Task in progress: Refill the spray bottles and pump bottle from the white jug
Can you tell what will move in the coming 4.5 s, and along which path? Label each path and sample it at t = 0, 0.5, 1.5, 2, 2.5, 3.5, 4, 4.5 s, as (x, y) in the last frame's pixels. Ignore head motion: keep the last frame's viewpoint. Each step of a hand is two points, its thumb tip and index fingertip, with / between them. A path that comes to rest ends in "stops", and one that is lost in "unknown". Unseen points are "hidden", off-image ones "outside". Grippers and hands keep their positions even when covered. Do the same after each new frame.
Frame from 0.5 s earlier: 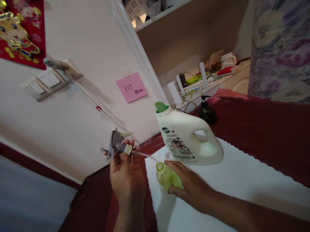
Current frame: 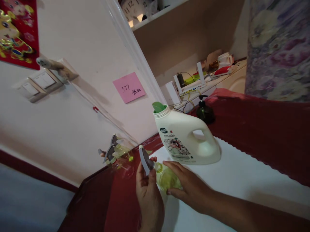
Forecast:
grey trigger spray head with tube: (146, 160) (148, 160) (152, 160) (153, 164) (152, 166) stops
left hand: (151, 167)/(144, 161) (153, 166)/(145, 158) (156, 169)/(150, 157) (161, 170)/(158, 161) (164, 169)/(154, 164) (159, 168)/(160, 165) (162, 167)/(157, 164) (163, 167)/(156, 163)
right hand: (170, 191)/(162, 163) (171, 192)/(162, 163) (167, 165)/(155, 152) (154, 167)/(154, 164) (155, 168)/(153, 165) (155, 167)/(155, 164) (154, 168)/(153, 164) (154, 168)/(152, 164)

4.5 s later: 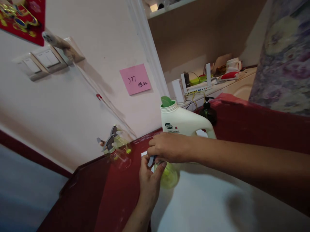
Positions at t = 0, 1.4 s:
grey trigger spray head with tube: (152, 160) (157, 152)
left hand: (163, 161)/(156, 157) (148, 158)/(155, 152)
right hand: (155, 161)/(152, 157) (173, 174)/(171, 160)

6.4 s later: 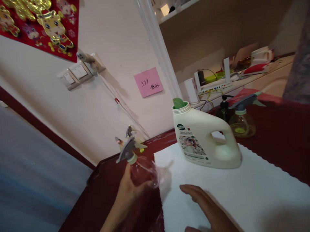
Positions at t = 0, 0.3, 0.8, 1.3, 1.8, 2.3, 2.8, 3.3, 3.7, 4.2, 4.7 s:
pink spray bottle body: (144, 173) (173, 191) (187, 204) (185, 205) (186, 206) (186, 206) (187, 207) (187, 207) (186, 207) (186, 206) (184, 201)
grey trigger spray head with green collar: (129, 150) (155, 161) (174, 174) (162, 172) (129, 172) (152, 177) (117, 155) (111, 161) (129, 176) (136, 178) (132, 180)
left hand: (153, 178)/(143, 160) (181, 207)/(167, 172) (183, 211)/(174, 174) (164, 184)/(160, 171) (134, 178)/(123, 164) (149, 185)/(142, 165) (119, 169)/(125, 159) (113, 169)/(113, 161) (128, 179)/(128, 175) (133, 184)/(133, 177) (187, 227)/(173, 176)
right hand: (187, 228)/(179, 189) (192, 224)/(183, 176) (193, 228)/(178, 180) (199, 231)/(179, 181) outside/(181, 183) unknown

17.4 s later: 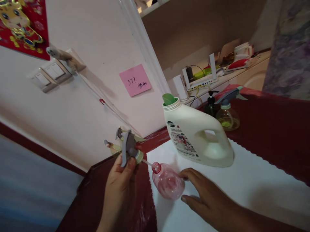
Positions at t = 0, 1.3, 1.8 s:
grey trigger spray head with green collar: (131, 149) (153, 160) (150, 166)
left hand: (135, 154)/(132, 149) (155, 167)/(154, 158) (163, 171)/(157, 162)
right hand: (186, 196)/(178, 180) (160, 160)/(146, 150) (151, 166)/(151, 163)

